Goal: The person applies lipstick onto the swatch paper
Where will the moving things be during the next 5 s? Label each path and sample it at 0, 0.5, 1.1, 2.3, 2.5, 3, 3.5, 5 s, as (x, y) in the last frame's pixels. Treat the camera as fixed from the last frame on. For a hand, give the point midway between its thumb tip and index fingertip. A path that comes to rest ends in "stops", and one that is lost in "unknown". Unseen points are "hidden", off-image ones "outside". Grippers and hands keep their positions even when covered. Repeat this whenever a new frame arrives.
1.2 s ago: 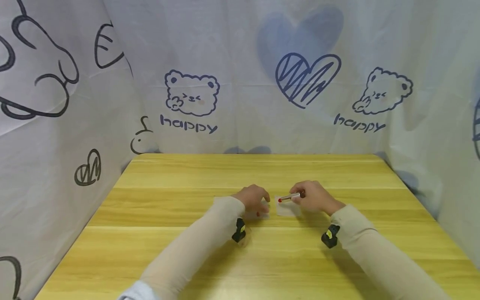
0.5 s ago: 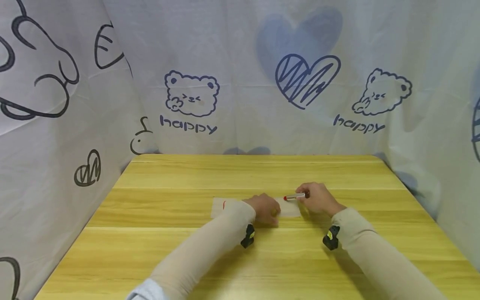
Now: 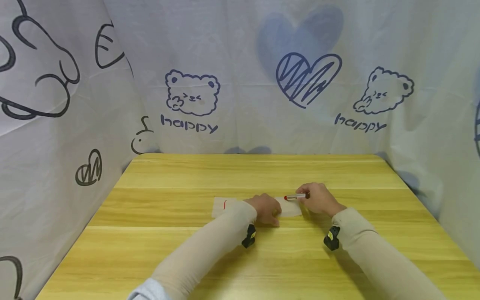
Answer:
red lipstick in a silver tube: (298, 197) (298, 198) (300, 206) (292, 192) (285, 190) (275, 187) (266, 187) (270, 191)
left hand: (277, 216) (276, 215) (277, 215) (274, 199) (273, 192) (267, 183) (258, 178) (261, 183)
right hand: (293, 193) (293, 196) (295, 204) (290, 190) (285, 188) (274, 186) (265, 185) (266, 188)

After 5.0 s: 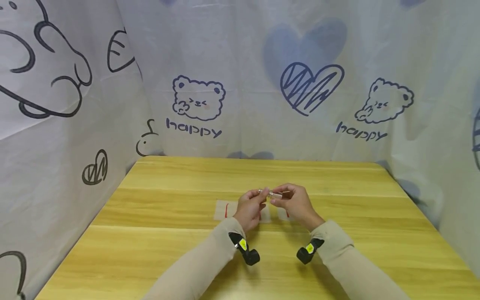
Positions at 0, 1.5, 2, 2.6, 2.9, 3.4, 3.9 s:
red lipstick in a silver tube: (272, 195) (284, 196) (276, 202) (271, 206) (266, 209) (267, 213) (279, 206)
clear lipstick cap: hidden (243, 212) (247, 206) (251, 207) (255, 210) (258, 212) (276, 201)
left hand: (263, 187) (245, 212) (252, 205) (257, 205) (261, 209) (263, 212) (254, 200)
right hand: (268, 193) (281, 196) (274, 200) (270, 203) (267, 205) (266, 211) (275, 206)

